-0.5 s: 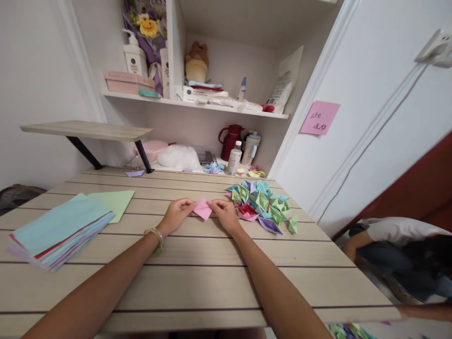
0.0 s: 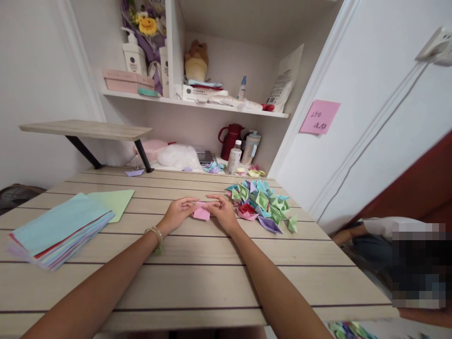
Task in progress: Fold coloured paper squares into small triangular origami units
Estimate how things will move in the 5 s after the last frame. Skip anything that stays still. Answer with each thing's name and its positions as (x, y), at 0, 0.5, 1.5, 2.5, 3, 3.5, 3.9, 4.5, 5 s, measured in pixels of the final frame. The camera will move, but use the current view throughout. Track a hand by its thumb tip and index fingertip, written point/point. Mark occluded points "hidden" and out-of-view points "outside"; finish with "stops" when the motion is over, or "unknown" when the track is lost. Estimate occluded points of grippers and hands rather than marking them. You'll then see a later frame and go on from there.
pink origami paper: (201, 212) (200, 197) (200, 210) (201, 205) (200, 207) (200, 206) (200, 210) (194, 209) (197, 206)
left hand: (199, 208)/(198, 202) (199, 207)/(196, 207) (198, 206)/(197, 203) (200, 209)/(200, 205) (201, 209)/(202, 203) (199, 207)/(196, 204) (200, 209)/(202, 210) (197, 204)/(197, 205) (193, 199)/(197, 197)
right hand: (206, 207)/(207, 198) (209, 203)/(206, 202) (204, 214)/(204, 206) (208, 204)/(207, 202) (204, 208)/(206, 195) (206, 210)/(203, 207) stops

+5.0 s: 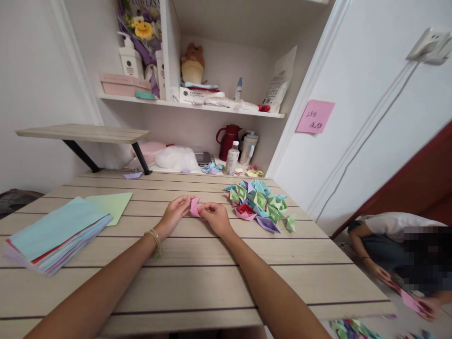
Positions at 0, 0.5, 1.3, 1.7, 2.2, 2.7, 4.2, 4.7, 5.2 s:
pink origami paper: (195, 207) (195, 209) (194, 208) (197, 209) (192, 204) (195, 204) (225, 200) stops
light blue origami paper: (59, 227) (59, 227) (59, 227) (59, 227) (59, 227) (59, 227) (26, 231) (41, 237) (192, 207)
left hand: (191, 201)/(194, 199) (199, 216)/(201, 208) (198, 211)/(197, 208) (199, 214)/(198, 206) (193, 206)/(190, 197) (189, 200)/(193, 194) (191, 208)/(191, 199) (193, 211)/(193, 201) (189, 207)/(191, 197)
right hand: (200, 211)/(198, 211) (200, 212)/(199, 212) (200, 209)/(198, 208) (199, 214)/(201, 205) (205, 208)/(204, 205) (207, 209)/(202, 208) (84, 240)/(65, 223) (90, 229)/(88, 234) (212, 207)/(210, 201)

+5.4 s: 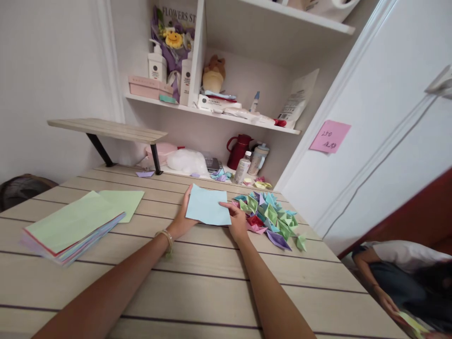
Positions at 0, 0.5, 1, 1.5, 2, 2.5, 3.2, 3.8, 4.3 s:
light blue origami paper: (208, 205) (211, 197) (212, 195) (204, 199) (206, 199) (207, 199) (209, 202) (209, 198) (211, 205)
left hand: (207, 218)/(194, 186) (200, 204)/(196, 200) (203, 207)/(203, 197) (204, 210)/(203, 199) (207, 211)/(205, 208) (203, 205)/(203, 209) (204, 210)/(201, 197) (206, 211)/(205, 207) (204, 206)/(203, 205)
right hand: (221, 212)/(220, 203) (223, 206)/(224, 207) (220, 208)/(225, 193) (213, 216)/(219, 194) (217, 209)/(216, 211) (215, 212)/(215, 212) (215, 211)/(212, 208) (217, 208)/(217, 206) (215, 211)/(214, 212)

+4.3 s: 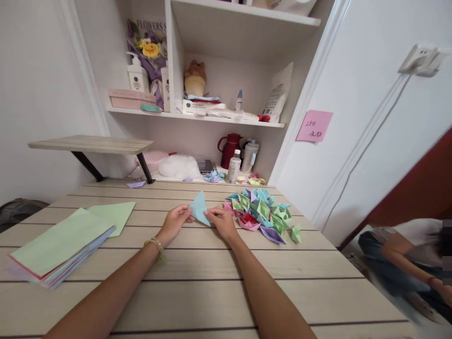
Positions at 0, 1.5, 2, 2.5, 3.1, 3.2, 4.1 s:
light blue origami paper: (200, 209) (199, 214) (201, 218) (200, 222) (195, 225) (198, 224) (204, 218)
right hand: (206, 214)/(205, 215) (205, 218)/(203, 209) (203, 221)/(202, 214) (205, 221)/(203, 216) (202, 223)/(202, 221) (205, 217)/(206, 219) (210, 211)/(210, 213)

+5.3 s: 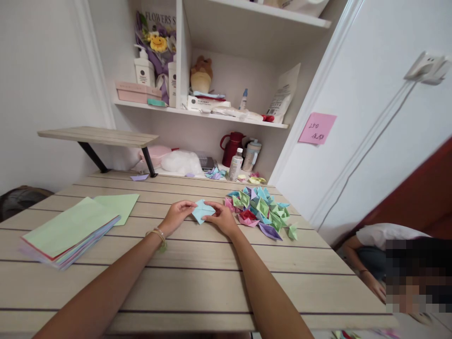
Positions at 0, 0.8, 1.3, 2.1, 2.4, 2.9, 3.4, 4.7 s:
left hand: (196, 209)/(196, 206) (198, 209)/(199, 207) (199, 210)/(200, 204) (196, 206)/(197, 205) (201, 214)/(201, 207) (198, 209)/(200, 207) (200, 211)/(198, 208) (200, 215)/(202, 218)
right hand: (204, 219)/(205, 204) (206, 213)/(203, 210) (210, 209)/(208, 205) (203, 219)/(204, 208) (206, 213)/(205, 205) (203, 215)/(200, 208) (206, 210)/(206, 207) (206, 216)/(206, 218)

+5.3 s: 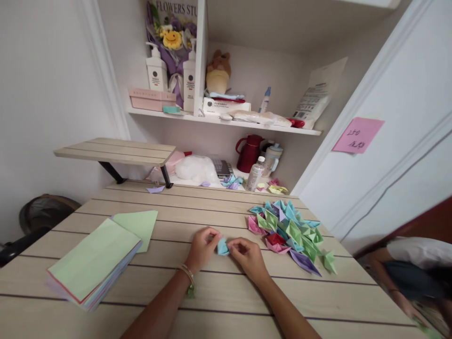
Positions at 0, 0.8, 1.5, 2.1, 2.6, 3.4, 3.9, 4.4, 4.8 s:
light blue origami paper: (222, 247) (226, 241) (225, 237) (226, 237) (227, 234) (228, 228) (227, 229) (224, 229) (288, 217)
left hand: (222, 235)/(221, 238) (227, 252)/(228, 237) (223, 241)/(218, 233) (228, 246)/(224, 239) (228, 243)/(223, 237) (221, 229)/(220, 229) (220, 229)/(220, 229) (217, 228)/(216, 226) (222, 236)/(221, 235)
right hand: (230, 247)/(228, 248) (233, 239)/(230, 240) (227, 248)/(228, 235) (230, 245)/(230, 236) (231, 242)/(230, 234) (233, 239)/(231, 224) (239, 232)/(236, 222) (236, 232)/(232, 226) (292, 223)/(286, 221)

